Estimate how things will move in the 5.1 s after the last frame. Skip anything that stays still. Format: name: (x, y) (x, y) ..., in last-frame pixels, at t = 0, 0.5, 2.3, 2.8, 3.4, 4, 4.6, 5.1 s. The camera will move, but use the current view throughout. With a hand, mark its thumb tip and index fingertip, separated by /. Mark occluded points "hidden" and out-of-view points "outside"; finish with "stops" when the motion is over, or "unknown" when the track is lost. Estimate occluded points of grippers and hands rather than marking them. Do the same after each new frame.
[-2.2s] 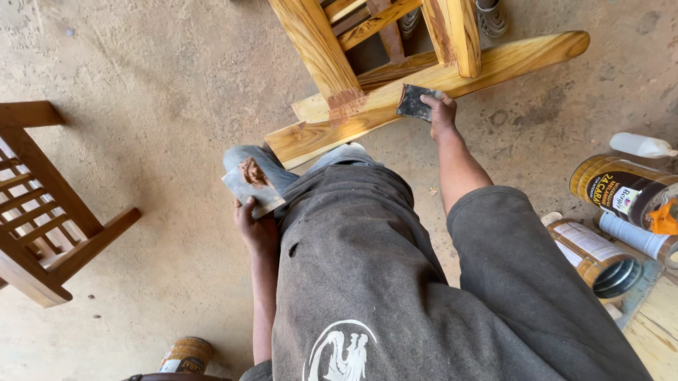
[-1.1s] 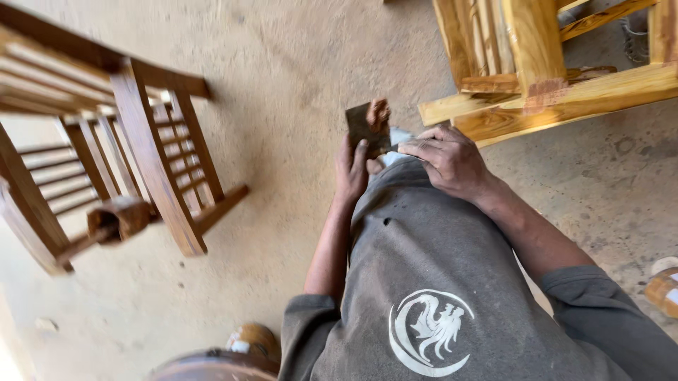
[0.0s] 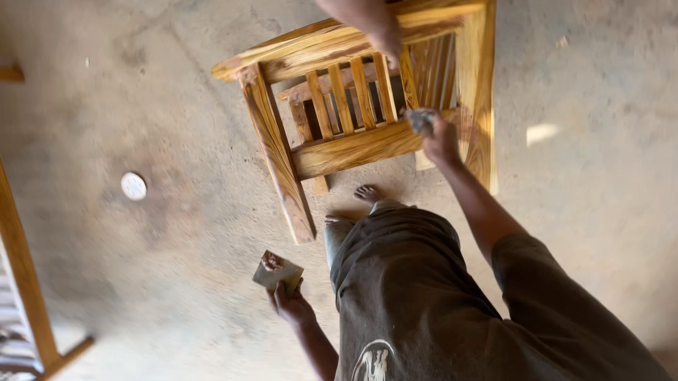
wide metal scraper with a lump of brown filler: (278, 273) (230, 231) (241, 265) (223, 252) (252, 198) (296, 155) (267, 192) (269, 205)
small dark metal scraper: (422, 121) hidden hidden hidden (376, 111) (310, 127) (402, 81) (371, 47)
left hand: (275, 282)/(266, 273) (223, 235)/(221, 222) (235, 274)/(233, 263) (215, 261)/(214, 247) (248, 211)/(247, 201) (293, 168)/(293, 160) (262, 203)/(260, 190) (262, 211)/(264, 203)
right hand: (416, 113)/(413, 103) (423, 78)/(412, 52) unknown

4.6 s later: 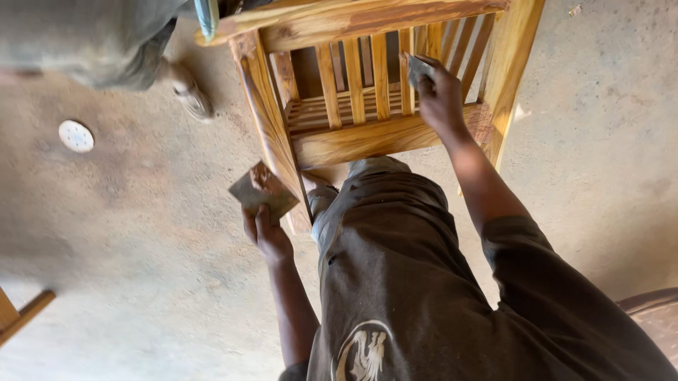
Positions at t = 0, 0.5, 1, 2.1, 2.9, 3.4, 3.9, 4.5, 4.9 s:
wide metal scraper with a lump of brown filler: (264, 194) (265, 206) (271, 206) (260, 218) (271, 221) (271, 219) (268, 221) (273, 227) (299, 235)
small dark metal scraper: (420, 71) (390, 28) (374, 63) hidden (317, 42) (321, 49) (325, 55) (306, 32) (309, 27)
left hand: (259, 207)/(255, 191) (259, 215)/(259, 204) (267, 219)/(261, 205) (256, 226)/(249, 213) (267, 233)/(260, 219) (267, 229)/(262, 215) (266, 232)/(260, 218) (274, 239)/(263, 226) (302, 249)/(290, 236)
right hand: (420, 77)/(416, 63) (378, 31)/outside (359, 69)/(353, 51) (293, 36)/(290, 34) (325, 30)/(294, 18) unknown

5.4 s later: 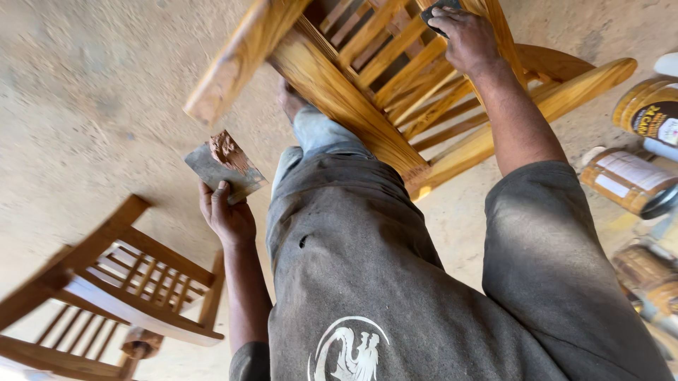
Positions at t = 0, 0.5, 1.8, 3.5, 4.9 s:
wide metal scraper with a lump of brown filler: (225, 167) (269, 214) (194, 126) (114, 53) (113, 71)
small dark metal scraper: (439, 15) (474, 85) (454, 42) outside (468, 91)
left hand: (222, 186)/(214, 164) (270, 229)/(256, 208) (183, 142)/(184, 114) (87, 51)/(104, 33) (92, 79)/(99, 49)
right hand: (446, 24)/(421, 12) (479, 94)/(457, 86) (441, 35)/(452, 11) outside (478, 81)/(473, 78)

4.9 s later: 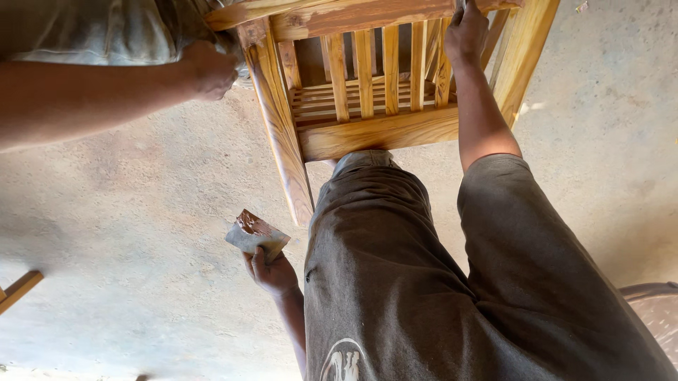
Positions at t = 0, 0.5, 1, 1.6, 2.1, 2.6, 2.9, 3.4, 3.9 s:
wide metal scraper with a lump of brown filler: (256, 236) (265, 240) (260, 249) (252, 218) (278, 212) (289, 227) (312, 229) (313, 219) (336, 250)
small dark metal scraper: (459, 8) (381, 21) (304, 33) (458, 78) (475, 26) (446, 57) (431, 75) (406, 102) (460, 178)
left hand: (252, 248)/(245, 231) (261, 252)/(255, 234) (256, 260)/(247, 242) (248, 230)/(239, 208) (271, 223)/(267, 205) (288, 239)/(274, 219) (307, 241)/(296, 221) (307, 228)/(299, 208) (332, 258)/(328, 241)
right hand: outside outside (300, 19)/(298, 24) (456, 73)/(461, 59) (474, 20)/(469, 11) outside (289, 65)/(267, 44) (399, 94)/(397, 84) (469, 169)/(468, 156)

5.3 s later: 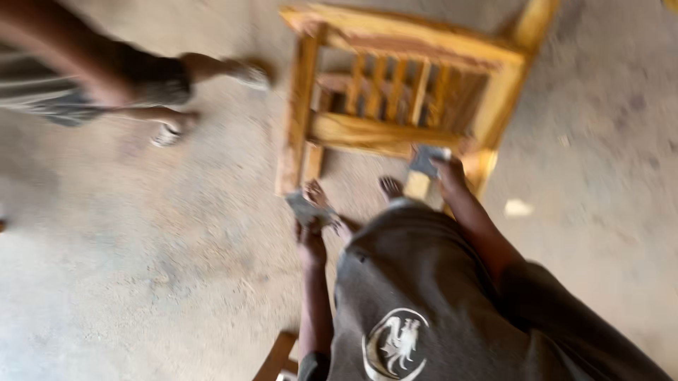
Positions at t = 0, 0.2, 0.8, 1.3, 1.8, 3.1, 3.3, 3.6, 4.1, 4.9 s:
wide metal scraper with a lump of brown filler: (310, 205) (324, 207) (322, 226) (292, 212) (270, 215) (271, 211) (271, 210) (274, 211) (274, 211) (275, 204)
small dark metal scraper: (429, 160) (440, 153) (453, 138) (404, 164) (414, 152) (378, 93) (385, 94) (374, 106) (361, 124) (367, 111)
left hand: (308, 215)/(305, 199) (322, 216)/(317, 201) (317, 235)/(314, 220) (284, 220)/(284, 202) (264, 222)/(266, 207) (267, 220)/(263, 209) (268, 221)/(264, 210) (273, 224)/(267, 212) (271, 224)/(268, 212) (274, 218)/(267, 206)
right hand: (427, 151)/(427, 143) (439, 145)/(436, 140) (455, 131)/(448, 130) (404, 161)/(406, 157) (413, 148)/(413, 145) (377, 86)/(374, 86) (381, 93)/(383, 89) (376, 108)/(372, 102) (361, 125)/(356, 120) (368, 110)/(363, 109)

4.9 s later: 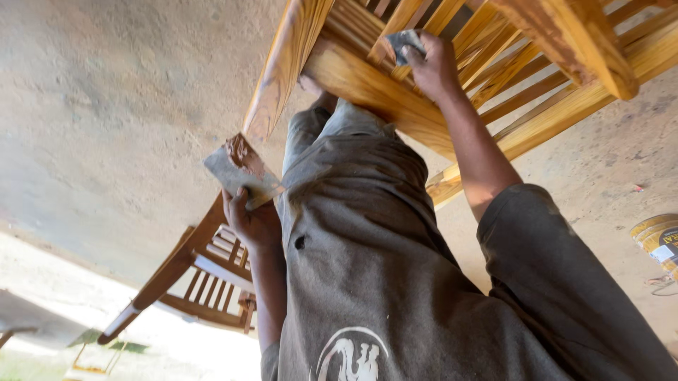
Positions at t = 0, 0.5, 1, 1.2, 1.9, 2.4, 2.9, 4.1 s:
wide metal scraper with a lump of brown filler: (243, 173) (243, 176) (243, 178) (245, 176) (240, 172) (241, 177) (246, 175) (218, 135)
small dark metal scraper: (403, 47) (387, 54) (385, 55) (382, 58) (403, 70) (413, 55) (391, 55) (445, 84)
left hand: (240, 197)/(231, 169) (241, 199)/(233, 174) (240, 201)/(233, 175) (241, 200)/(234, 173) (234, 196)/(232, 173) (237, 202)/(230, 175) (243, 199)/(239, 173) (208, 159)/(206, 131)
right hand: (406, 45)/(399, 39) (391, 55)/(388, 45) (384, 58)/(385, 43) (380, 63)/(376, 40) (415, 76)/(411, 72) (420, 60)/(422, 45) (397, 56)/(392, 46) (448, 83)/(448, 70)

